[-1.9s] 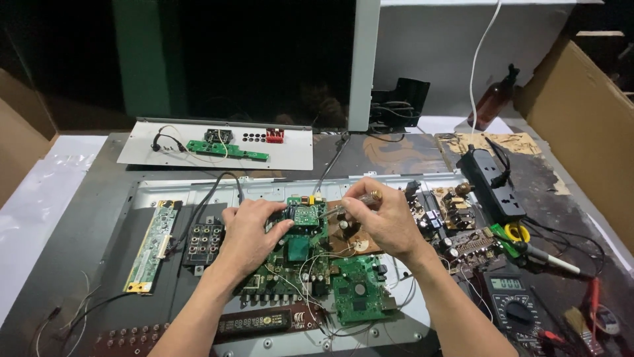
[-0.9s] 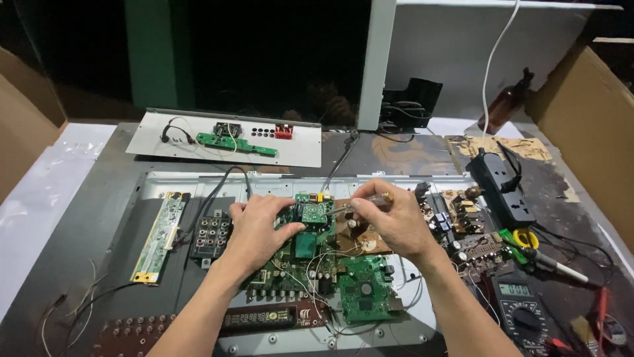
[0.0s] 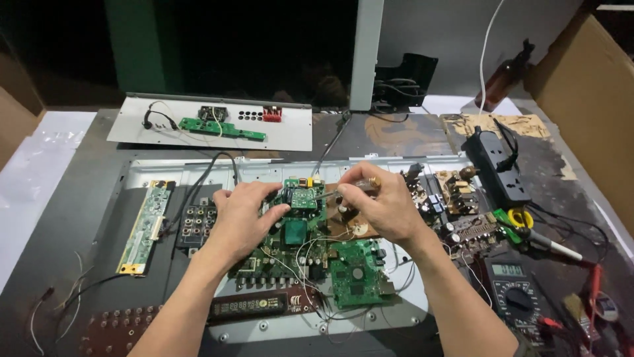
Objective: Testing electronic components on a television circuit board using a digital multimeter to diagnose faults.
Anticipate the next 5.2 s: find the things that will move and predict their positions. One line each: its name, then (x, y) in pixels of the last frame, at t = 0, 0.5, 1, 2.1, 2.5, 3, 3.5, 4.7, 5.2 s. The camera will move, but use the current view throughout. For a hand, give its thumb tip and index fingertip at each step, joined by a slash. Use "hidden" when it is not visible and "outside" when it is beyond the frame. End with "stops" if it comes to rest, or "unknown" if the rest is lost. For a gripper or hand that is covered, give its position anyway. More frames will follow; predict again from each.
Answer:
clear-handled tester screwdriver with brass cap: (351, 189) (348, 188) (357, 189) (354, 193) (354, 196) (341, 212) stops
right hand: (338, 189)/(335, 188) (337, 188)/(334, 186) (344, 188)/(342, 186) (341, 196)/(338, 192) (344, 199)/(340, 197) (331, 217)/(323, 214) stops

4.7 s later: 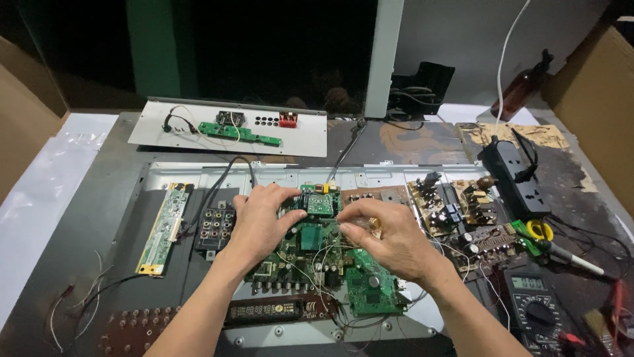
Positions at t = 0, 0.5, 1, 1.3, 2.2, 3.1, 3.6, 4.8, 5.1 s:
clear-handled tester screwdriver with brass cap: (355, 221) (355, 222) (352, 222) (351, 226) (347, 239) (341, 238) (336, 253) (352, 232) (357, 231)
left hand: (303, 214)/(299, 195) (302, 215)/(299, 196) (302, 215)/(299, 195) (302, 215)/(299, 196) (278, 200)/(282, 191) (271, 212)/(275, 200) (278, 208)/(276, 199) (271, 212)/(275, 202) (271, 212)/(274, 202)
right hand: (343, 225)/(336, 221) (345, 225)/(337, 220) (342, 227)/(334, 221) (342, 232)/(331, 229) (342, 237)/(326, 236) (330, 244)/(318, 237) (321, 257)/(315, 246) (339, 232)/(332, 230) (343, 235)/(336, 231)

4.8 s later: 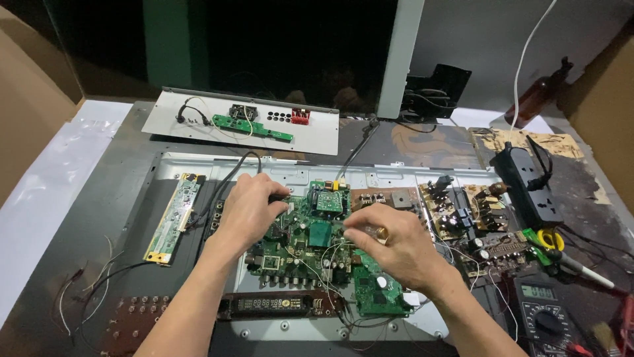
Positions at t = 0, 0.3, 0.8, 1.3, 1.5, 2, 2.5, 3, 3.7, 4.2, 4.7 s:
right hand: (349, 229)/(343, 227) (354, 232)/(347, 228) (356, 233)/(344, 230) (363, 232)/(347, 229) (358, 233)/(343, 227) (357, 232)/(346, 222) (357, 234)/(348, 221) (356, 227)/(351, 215) (344, 243)/(344, 232) (352, 228)/(351, 218) (343, 230)/(347, 225)

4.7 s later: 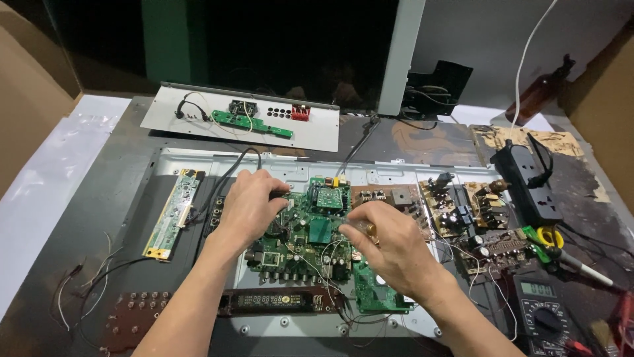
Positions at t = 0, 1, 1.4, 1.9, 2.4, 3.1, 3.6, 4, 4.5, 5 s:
clear-handled tester screwdriver with brass cap: (358, 225) (364, 216) (366, 217) (363, 219) (357, 226) (359, 225) (360, 221) (357, 220) (358, 219) (368, 216)
right hand: (344, 228)/(347, 223) (352, 222)/(350, 219) (354, 222)/(352, 219) (349, 224)/(348, 219) (346, 228)/(345, 227) (346, 230)/(349, 227) (350, 225)/(346, 221) (346, 224)/(343, 224) (345, 226)/(341, 223) (357, 215)/(352, 217)

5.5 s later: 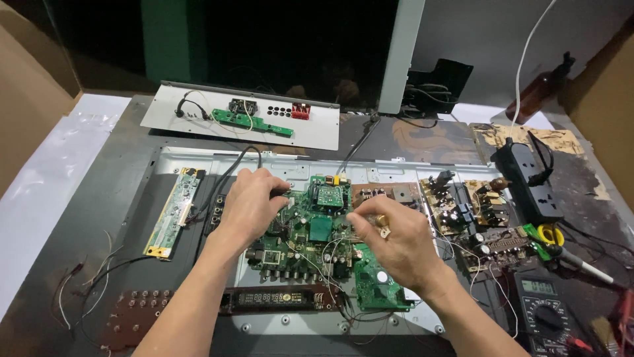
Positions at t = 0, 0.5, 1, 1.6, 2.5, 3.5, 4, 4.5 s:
clear-handled tester screwdriver with brass cap: (364, 217) (353, 226) (360, 223) (354, 235) (366, 218) (370, 208) (362, 216) (359, 222)
right hand: (351, 216)/(349, 223) (341, 225)/(339, 228) (349, 229)/(347, 225) (341, 241)/(340, 236) (357, 218)/(351, 217) (358, 210)/(353, 212) (350, 219)/(346, 220) (349, 224)/(344, 225)

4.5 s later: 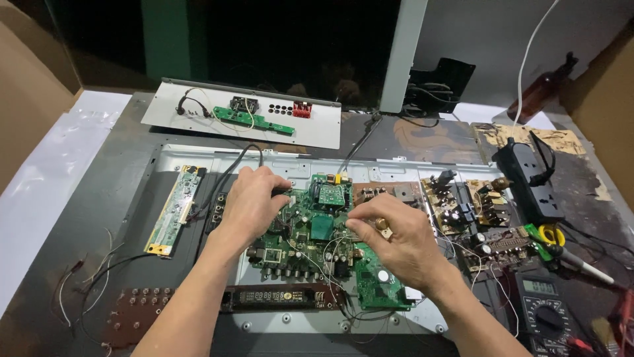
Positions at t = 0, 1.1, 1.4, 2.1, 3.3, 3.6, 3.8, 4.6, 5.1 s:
clear-handled tester screwdriver with brass cap: (362, 221) (366, 215) (371, 210) (370, 208) (366, 220) (361, 216) (363, 217) (361, 209) (367, 211)
right hand: (351, 223)/(346, 224) (355, 216)/(349, 217) (357, 212)/(352, 213) (359, 212)/(352, 212) (353, 228)/(350, 222) (353, 223)/(349, 219) (353, 225)/(348, 218) (344, 211)/(348, 215) (351, 216)/(350, 213)

